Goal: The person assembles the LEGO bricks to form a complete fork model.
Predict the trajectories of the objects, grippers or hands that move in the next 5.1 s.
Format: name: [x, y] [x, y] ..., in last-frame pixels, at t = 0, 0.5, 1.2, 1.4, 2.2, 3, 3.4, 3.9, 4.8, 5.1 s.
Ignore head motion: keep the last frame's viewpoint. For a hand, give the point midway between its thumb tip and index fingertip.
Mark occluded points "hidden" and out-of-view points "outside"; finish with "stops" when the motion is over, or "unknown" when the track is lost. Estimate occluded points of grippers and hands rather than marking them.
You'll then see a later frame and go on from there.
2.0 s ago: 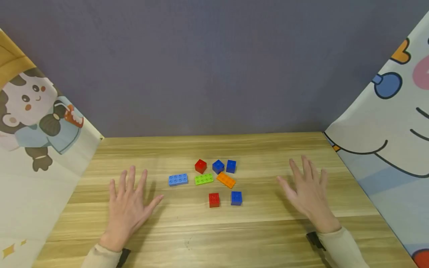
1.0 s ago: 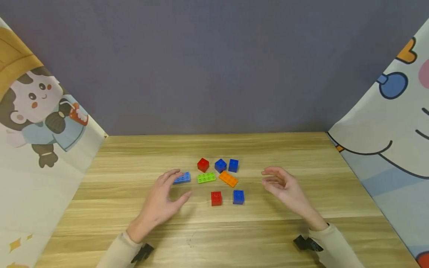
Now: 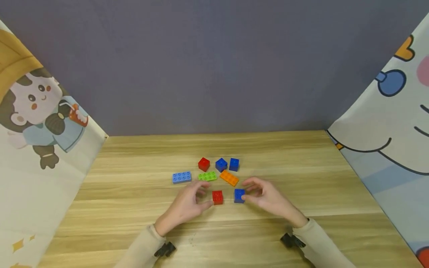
dark blue square brick: [239, 196] [240, 196] [240, 196] [239, 195] [237, 193] [232, 191] [228, 189] [225, 189] [220, 192] [220, 192]
right hand: [244, 193] [242, 197] [241, 198] [241, 197] [239, 194] [234, 190] [230, 189] [227, 188] [222, 193] [221, 193]

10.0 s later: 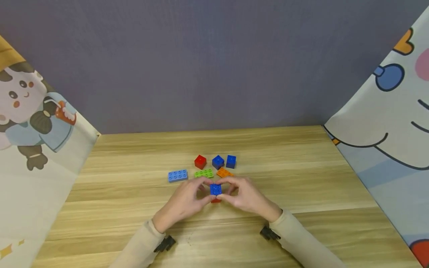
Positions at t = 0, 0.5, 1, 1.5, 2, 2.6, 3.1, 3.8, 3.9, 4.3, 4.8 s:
red square brick: [216, 199] [215, 199] [212, 199] [202, 199] [190, 197] [171, 194] [164, 191] stops
dark blue square brick: [216, 191] [215, 190] [211, 189] [202, 190] [188, 187] [168, 184] [161, 181] stops
orange flat rectangular brick: [224, 173] [224, 173] [224, 173] [224, 173] [226, 175] [227, 176] [227, 176] [227, 177] [228, 177] [229, 182] [232, 187]
left hand: [217, 193] [216, 192] [211, 190] [202, 191] [187, 189] [165, 186] [158, 183] [153, 180] [153, 179] [154, 178] [161, 181]
right hand: [217, 192] [218, 192] [224, 187] [231, 179] [231, 181] [231, 182] [231, 181] [234, 181] [234, 182] [237, 186] [239, 190]

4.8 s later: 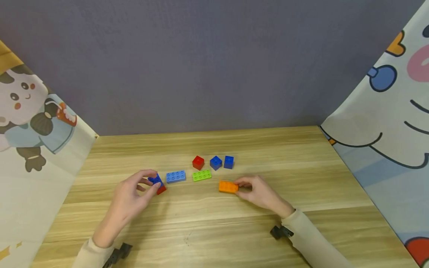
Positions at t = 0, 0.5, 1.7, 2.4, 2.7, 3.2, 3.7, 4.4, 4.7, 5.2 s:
lime green flat rectangular brick: [202, 175] [202, 175] [202, 175] [203, 175] [203, 175] [204, 177] [205, 182] [209, 191] stops
left hand: [159, 181] [176, 186] [204, 180] [208, 177] [207, 176] [207, 178] [208, 184] [211, 193] stops

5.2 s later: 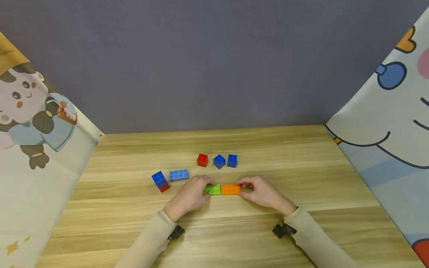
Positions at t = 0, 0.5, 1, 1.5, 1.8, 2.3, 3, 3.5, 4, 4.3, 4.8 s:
left hand: [214, 192] [218, 192] [221, 193] stops
right hand: [239, 192] [238, 192] [235, 191] [234, 191] [234, 191] [234, 190] [234, 190] [234, 186] [242, 170] [240, 165] [237, 160]

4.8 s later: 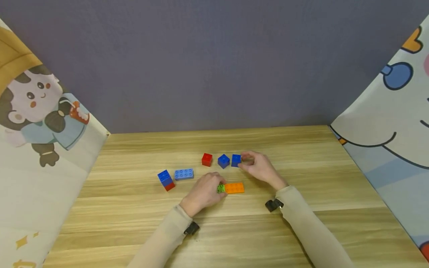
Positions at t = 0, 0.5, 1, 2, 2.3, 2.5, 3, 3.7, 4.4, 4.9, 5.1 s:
dark blue square brick: [237, 161] [237, 160] [237, 160] [240, 170] [241, 174] [240, 175] [241, 175] [241, 179] [240, 183] stops
right hand: [242, 160] [240, 160] [241, 160] [244, 170] [244, 172] [244, 174] [245, 175] [246, 178] [244, 180] stops

